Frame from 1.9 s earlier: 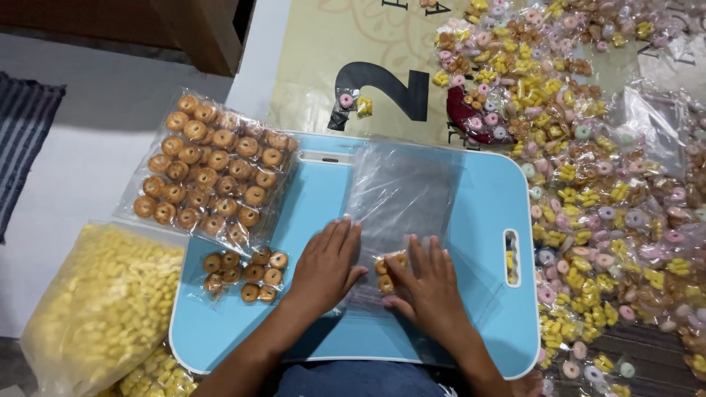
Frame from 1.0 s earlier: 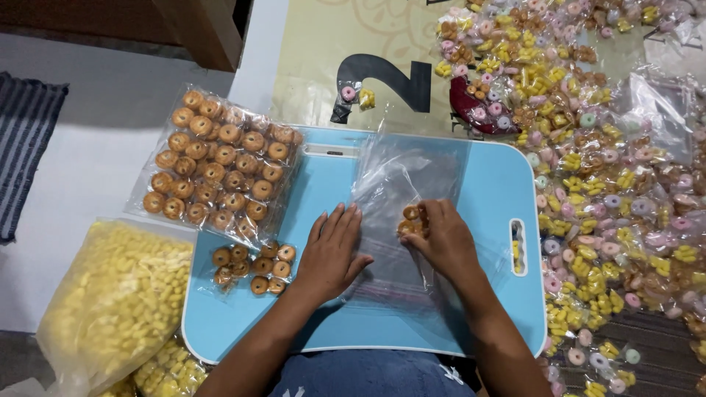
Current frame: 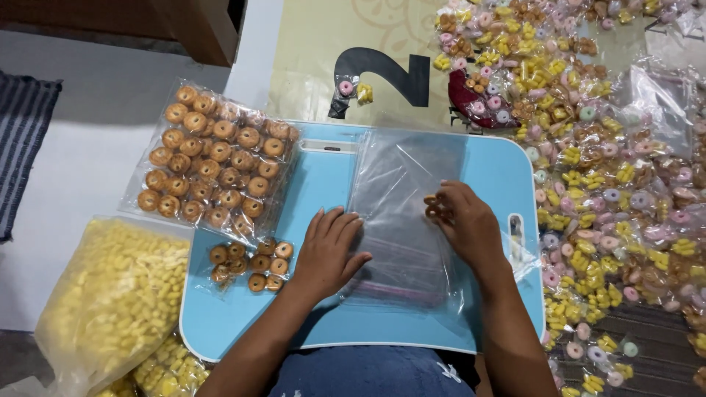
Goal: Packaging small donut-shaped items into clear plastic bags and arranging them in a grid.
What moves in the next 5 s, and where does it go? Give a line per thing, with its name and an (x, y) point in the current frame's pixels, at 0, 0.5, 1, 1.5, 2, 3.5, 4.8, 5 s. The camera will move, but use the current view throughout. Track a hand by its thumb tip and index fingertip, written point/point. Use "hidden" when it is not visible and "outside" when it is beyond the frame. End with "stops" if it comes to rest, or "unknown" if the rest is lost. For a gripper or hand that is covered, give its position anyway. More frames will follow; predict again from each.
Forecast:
small packet of four brown donuts: (438, 207) (483, 176) (442, 201) hidden hidden (447, 197) stops
left hand: (372, 256)/(360, 224) (372, 259)/(362, 220) (364, 253)/(365, 226) (372, 263)/(370, 231) (369, 255)/(365, 246) (371, 248)/(368, 243) (384, 240)/(388, 236) (383, 241)/(387, 237)
right hand: (433, 220)/(440, 197) (461, 186)/(490, 165) (445, 192)/(454, 180) (394, 226)/(400, 197) stops

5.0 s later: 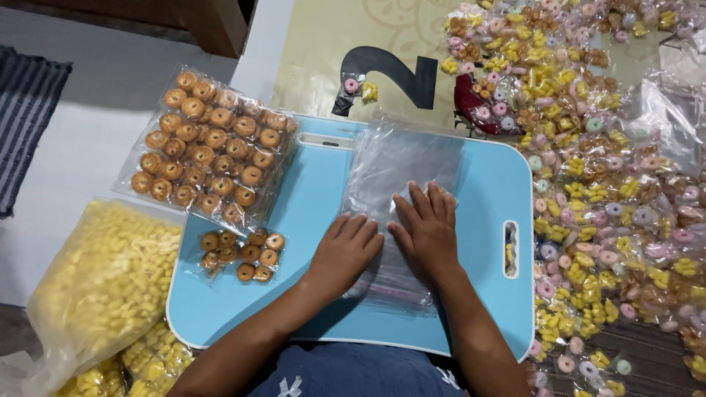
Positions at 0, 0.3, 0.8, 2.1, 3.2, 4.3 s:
small packet of four brown donuts: (441, 200) (426, 201) (422, 201) (396, 253) (398, 217) (416, 193)
left hand: (374, 240)/(379, 236) (368, 245)/(375, 238) (368, 246)/(378, 240) (377, 247)/(381, 238) (385, 309)/(398, 291) (392, 255)/(380, 202)
right hand: (388, 224)/(396, 197) (403, 223)/(405, 203) (409, 218)/(419, 194) (395, 294)/(415, 255) (381, 266)/(395, 225) (374, 243)/(399, 210)

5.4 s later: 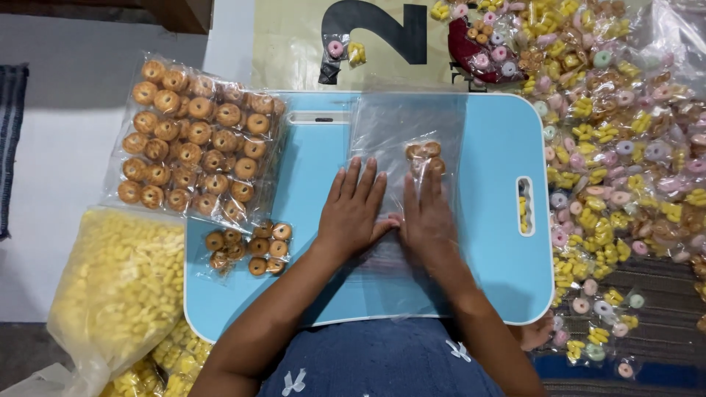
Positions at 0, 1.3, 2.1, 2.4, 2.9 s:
left hand: (403, 226)/(384, 174) (425, 219)/(411, 169) (425, 218)/(418, 172) (418, 220)/(414, 177) (428, 223)/(420, 178)
right hand: (389, 211)/(407, 176) (410, 214)/(408, 199) (400, 257)/(410, 222) (512, 325)/(500, 283) (559, 318)/(556, 326)

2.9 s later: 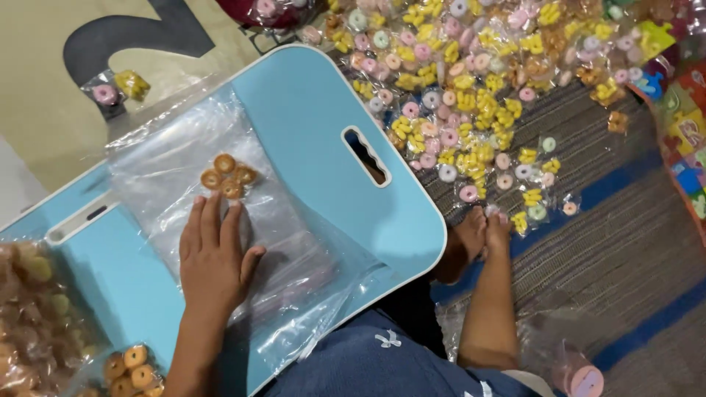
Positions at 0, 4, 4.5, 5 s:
right hand: (486, 208)/(491, 213) (223, 249)/(205, 210) (216, 258)/(204, 215) (215, 258)/(202, 216)

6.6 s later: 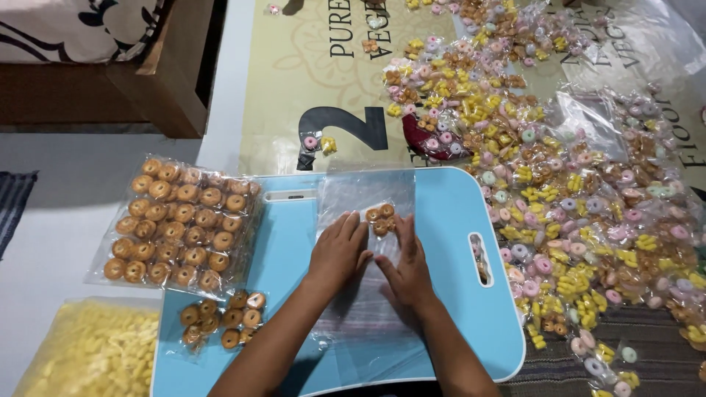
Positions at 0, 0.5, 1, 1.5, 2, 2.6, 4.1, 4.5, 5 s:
left hand: (370, 254)/(365, 222) (376, 259)/(366, 225) (375, 260)/(366, 229) (374, 260)/(368, 228) (374, 260)/(366, 231) (376, 260)/(367, 229) (376, 251)/(372, 219) (380, 246)/(372, 214) (375, 236)/(369, 214)
right hand: (376, 259)/(410, 218) (368, 261)/(395, 219) (367, 260)/(388, 222) (367, 260)/(387, 222) (366, 260)/(384, 224) (368, 260)/(382, 224) (691, 162)/(703, 160) (538, 177)/(531, 163) (529, 188)/(524, 165)

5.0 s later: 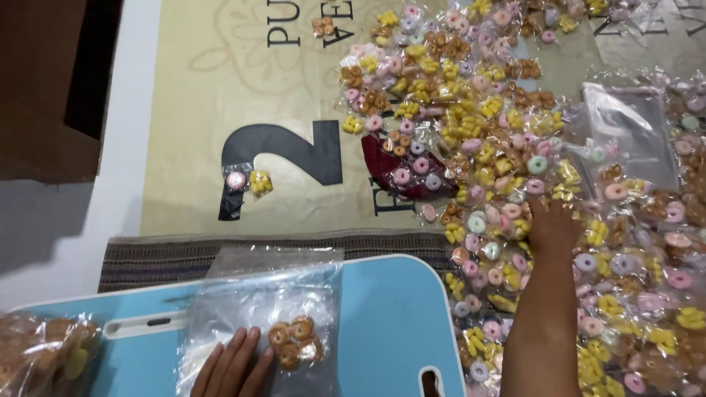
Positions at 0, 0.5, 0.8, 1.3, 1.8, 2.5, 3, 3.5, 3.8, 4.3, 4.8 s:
small packet of four brown donuts: hidden (564, 303) outside outside outside outside (356, 370) stops
left hand: (277, 383)/(271, 346) outside/(272, 355) outside/(278, 353) outside/(275, 359) outside/(276, 354) outside/(275, 365) outside/(277, 365) outside/(278, 364) outside/(279, 363) outside outside
right hand: (535, 233)/(529, 199) (560, 332)/(580, 304) (563, 389)/outside outside outside outside/(436, 374) outside outside outside outside outside

